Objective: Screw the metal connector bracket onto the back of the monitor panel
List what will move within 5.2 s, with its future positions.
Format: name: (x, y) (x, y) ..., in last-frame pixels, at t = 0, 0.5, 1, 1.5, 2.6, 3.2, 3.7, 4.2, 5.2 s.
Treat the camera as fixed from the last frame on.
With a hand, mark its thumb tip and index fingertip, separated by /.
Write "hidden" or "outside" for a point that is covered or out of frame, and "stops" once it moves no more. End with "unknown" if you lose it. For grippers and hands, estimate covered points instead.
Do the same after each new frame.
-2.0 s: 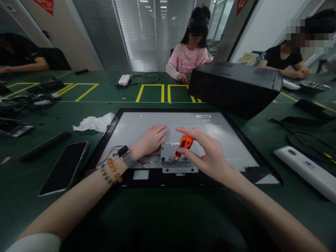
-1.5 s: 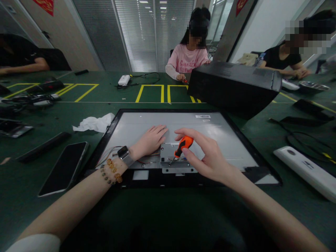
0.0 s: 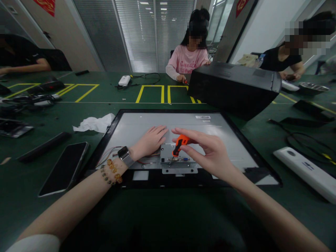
right hand: (185, 148)/(175, 131) (185, 147)/(176, 134) (186, 149)/(174, 134) (184, 149)/(175, 134) (185, 150)/(174, 135) (180, 151)/(176, 138) (187, 144)/(175, 129) (188, 143)/(176, 128) (183, 147)/(176, 133)

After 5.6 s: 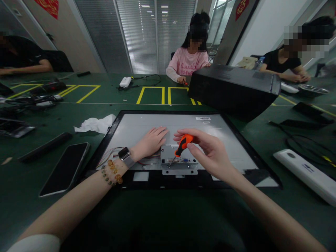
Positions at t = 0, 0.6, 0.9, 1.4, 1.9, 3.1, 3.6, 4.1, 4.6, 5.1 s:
right hand: (189, 146)/(177, 132) (186, 149)/(176, 134) (189, 150)/(175, 134) (188, 151)/(174, 135) (189, 151)/(173, 135) (184, 153)/(174, 136) (186, 151)/(172, 137) (186, 151)/(172, 138) stops

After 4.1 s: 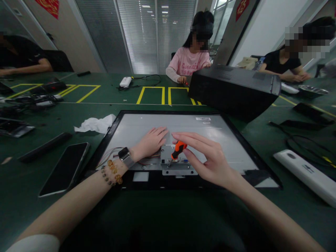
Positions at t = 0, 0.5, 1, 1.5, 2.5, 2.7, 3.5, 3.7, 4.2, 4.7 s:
right hand: (186, 152)/(172, 138) (188, 152)/(174, 137) (189, 152)/(174, 140) (183, 152)/(178, 143) (184, 154)/(173, 140) (183, 152)/(175, 141) (186, 149)/(176, 135) (188, 149)/(175, 138) (187, 150)/(176, 135) (186, 148)/(176, 130)

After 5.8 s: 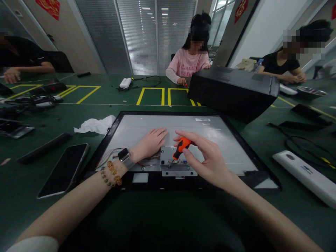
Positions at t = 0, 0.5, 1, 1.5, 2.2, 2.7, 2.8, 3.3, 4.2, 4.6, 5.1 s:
orange and black screwdriver: (180, 149) (180, 148) (180, 152) (179, 149) (180, 150) (179, 150) (179, 149) (180, 150) (183, 152) (183, 152) (201, 144)
right hand: (185, 151)/(175, 134) (183, 151)/(178, 132) (184, 150)/(176, 140) (179, 155)/(174, 133) (180, 154)/(175, 135) (180, 154)/(173, 135) (182, 154)/(174, 132) (181, 157)/(175, 134) (182, 156)/(175, 138) (182, 156)/(177, 139) (197, 143)/(199, 138)

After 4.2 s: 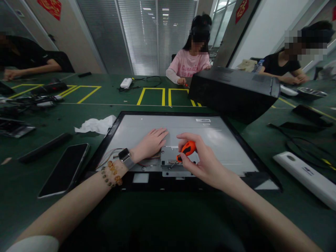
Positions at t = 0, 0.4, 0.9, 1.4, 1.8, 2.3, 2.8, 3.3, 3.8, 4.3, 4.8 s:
orange and black screwdriver: (183, 153) (184, 153) (201, 145) (199, 148) (198, 148) (198, 149) (199, 147) (206, 151) (209, 153) stops
right hand: (183, 156)/(176, 138) (182, 157)/(178, 139) (198, 143)/(199, 138) (195, 149)/(195, 144) (193, 150)/(192, 144) (194, 150)/(193, 145) (201, 147)/(192, 140) (208, 151)/(201, 142) (214, 158)/(210, 137) (219, 157)/(214, 136) (217, 157)/(213, 136)

